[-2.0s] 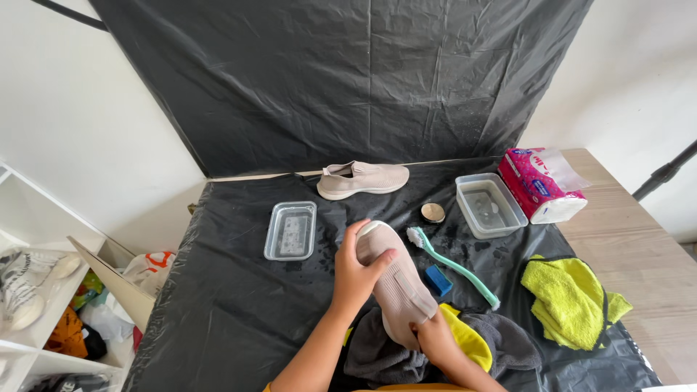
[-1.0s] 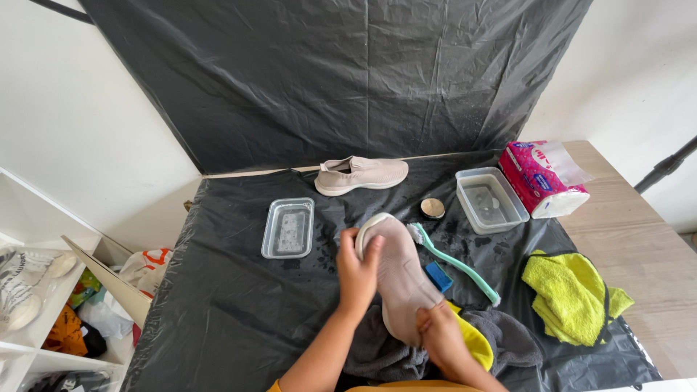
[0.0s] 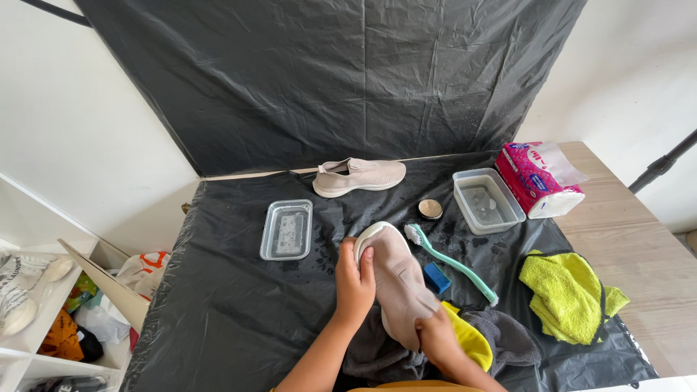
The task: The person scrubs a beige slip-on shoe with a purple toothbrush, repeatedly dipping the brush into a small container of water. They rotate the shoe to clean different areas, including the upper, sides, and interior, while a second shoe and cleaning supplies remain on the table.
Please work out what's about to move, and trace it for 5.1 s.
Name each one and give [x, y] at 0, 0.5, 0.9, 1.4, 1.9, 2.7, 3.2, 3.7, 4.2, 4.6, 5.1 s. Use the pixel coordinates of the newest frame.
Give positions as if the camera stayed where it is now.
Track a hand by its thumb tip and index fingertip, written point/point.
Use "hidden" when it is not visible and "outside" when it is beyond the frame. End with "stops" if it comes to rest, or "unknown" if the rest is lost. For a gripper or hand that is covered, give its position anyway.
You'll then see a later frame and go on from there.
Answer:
beige slip-on shoe: [396, 283] [401, 281] [411, 282] [412, 285] [402, 284] [385, 267] [393, 246] [390, 248] [381, 245] [375, 242] [392, 253]
left hand: [369, 255]/[367, 256] [399, 253]/[377, 233] [395, 253]/[388, 239] [391, 250]/[383, 258] [376, 249]/[375, 257] [363, 226]/[361, 238] [372, 249]/[398, 243] [383, 248]/[373, 225] [375, 247]/[363, 218] [364, 242]/[352, 220] [376, 261]/[378, 239]
right hand: [418, 328]/[416, 299] [418, 331]/[421, 330] [431, 322]/[429, 307] [433, 314]/[439, 327] [421, 322]/[418, 294] [415, 295]/[424, 318] [417, 266]/[430, 287] [411, 259]/[416, 280] [408, 266]/[407, 281] [414, 276]/[398, 279] [422, 272]/[439, 293]

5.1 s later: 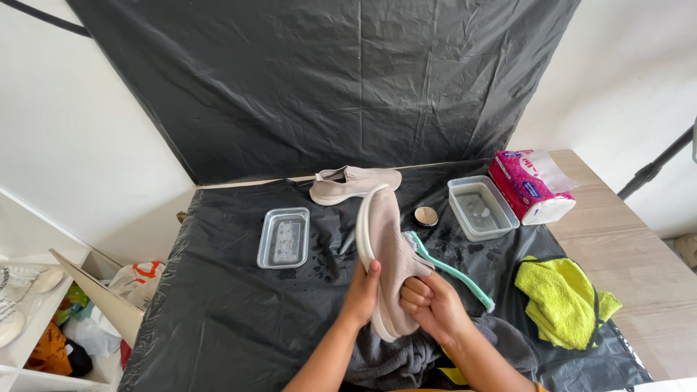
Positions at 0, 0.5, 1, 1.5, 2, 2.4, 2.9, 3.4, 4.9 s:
beige slip-on shoe: [390, 260] [382, 246] [360, 252] [384, 298] [370, 258] [375, 286] [362, 243] [367, 249] [359, 252]
purple toothbrush: [414, 278] [424, 284] [417, 284] [295, 250] [291, 238] [297, 221] [420, 284] [420, 281] [399, 284]
left hand: [374, 269]/[376, 247] [357, 260]/[367, 234] [333, 252]/[354, 238] [347, 247]/[381, 248] [341, 248]/[375, 248] [344, 259]/[377, 260] [341, 247]/[375, 236] [354, 256]/[362, 240] [346, 264]/[359, 248]
right hand: [419, 279]/[437, 300] [438, 298]/[415, 287] [440, 312]/[418, 299] [323, 265]/[308, 248] [310, 251]/[298, 238] [317, 234]/[309, 226] [456, 314]/[437, 310] [440, 294]/[423, 286] [414, 295]/[392, 288]

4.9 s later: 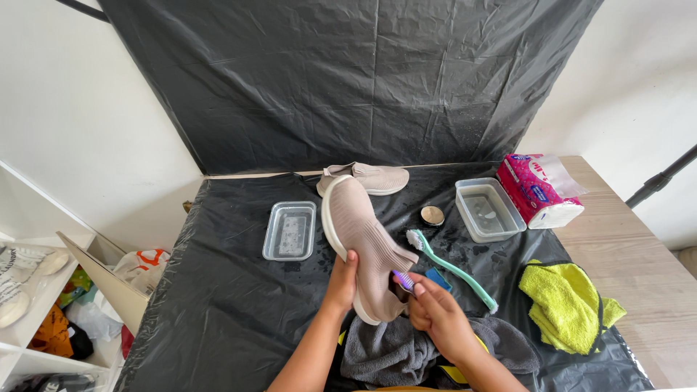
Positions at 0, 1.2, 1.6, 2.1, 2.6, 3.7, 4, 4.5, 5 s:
beige slip-on shoe: [365, 248] [390, 254] [401, 262] [398, 258] [388, 255] [392, 256] [382, 253] [378, 253] [400, 265]
purple toothbrush: [404, 281] [422, 287] [421, 286] [419, 284] [418, 282] [410, 288] [407, 289] [409, 290] hidden
left hand: [352, 259]/[365, 244] [378, 260]/[387, 241] [387, 264]/[397, 250] [385, 262]/[392, 245] [378, 253]/[380, 237] [387, 253]/[386, 238] [375, 253]/[375, 240] [361, 250]/[371, 232] [378, 265]/[391, 249]
right hand: [418, 293]/[397, 285] [433, 292]/[421, 301] [430, 290]/[434, 307] [430, 290]/[436, 308] [428, 298]/[419, 284] [422, 298]/[419, 280] [414, 309]/[409, 284] [421, 315]/[413, 290] [422, 305]/[440, 325]

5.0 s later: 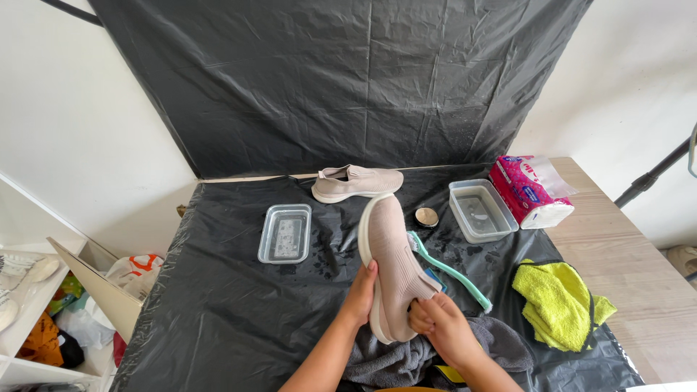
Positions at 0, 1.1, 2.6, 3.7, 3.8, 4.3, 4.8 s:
beige slip-on shoe: [394, 267] [378, 259] [361, 253] [353, 259] [361, 257] [355, 251] [364, 259]
purple toothbrush: hidden [421, 295] [412, 295] [408, 291] [408, 290] [414, 283] [419, 289]
left hand: [373, 268]/[386, 251] [340, 257]/[375, 243] [318, 252]/[378, 238] [308, 263]/[343, 240] [316, 262]/[349, 239] [311, 255]/[345, 232] [322, 253]/[355, 236]
right hand: [417, 306]/[435, 326] [429, 303]/[418, 315] [428, 312]/[414, 326] [423, 305]/[417, 319] [419, 303]/[414, 317] [431, 304]/[424, 316] [435, 304]/[431, 319]

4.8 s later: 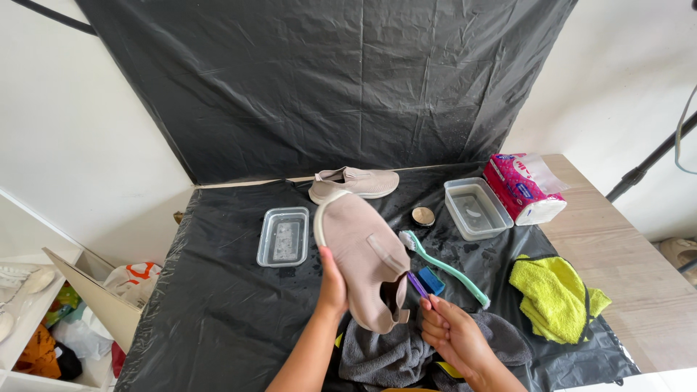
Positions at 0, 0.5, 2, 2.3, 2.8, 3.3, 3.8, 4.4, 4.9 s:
beige slip-on shoe: [363, 258] [358, 257] [347, 258] [342, 255] [343, 257] [369, 264] [381, 272] [357, 266] [366, 273]
purple toothbrush: [417, 286] [414, 283] [390, 259] [386, 269] [392, 270] [407, 264] [404, 267] [401, 272] [406, 290]
left hand: [321, 253]/[353, 236] [313, 254]/[349, 234] [317, 237]/[364, 234] [312, 238]/[343, 228] [314, 243]/[351, 232] [340, 250]/[388, 247] [356, 256]/[391, 249] [329, 248]/[366, 243] [342, 263]/[366, 253]
right hand: [433, 301]/[430, 315] [433, 302]/[430, 314] [423, 287]/[419, 284] [416, 301]/[409, 291] [414, 299]/[411, 290] [420, 286]/[417, 280] [421, 281]/[424, 283] [415, 294]/[414, 290] [419, 298]/[407, 295]

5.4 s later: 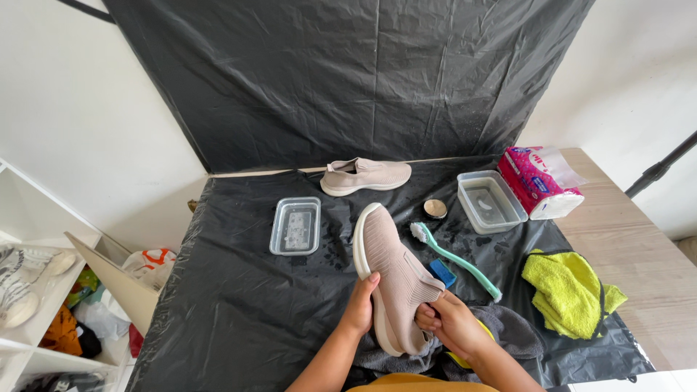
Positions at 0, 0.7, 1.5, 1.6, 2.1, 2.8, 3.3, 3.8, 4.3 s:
beige slip-on shoe: [394, 278] [382, 278] [367, 255] [372, 253] [378, 255] [367, 254] [374, 255] [369, 252] [355, 248]
purple toothbrush: hidden hidden [413, 283] [423, 272] [421, 266] [421, 268] [416, 263] [411, 258] [401, 272]
left hand: [377, 281]/[388, 267] [351, 269]/[371, 254] [336, 241]/[358, 232] [341, 240]/[363, 232] [352, 235]/[367, 234] [340, 226]/[367, 224] [353, 236]/[372, 231] [349, 234]/[379, 232] [335, 230]/[353, 223]
right hand: [423, 302]/[435, 318] [417, 299]/[434, 326] [436, 302]/[419, 316] [440, 288]/[427, 297] [433, 273]/[421, 281] [437, 286]/[423, 284] [425, 268]/[434, 273] [422, 272]/[431, 285] [420, 291]/[435, 302]

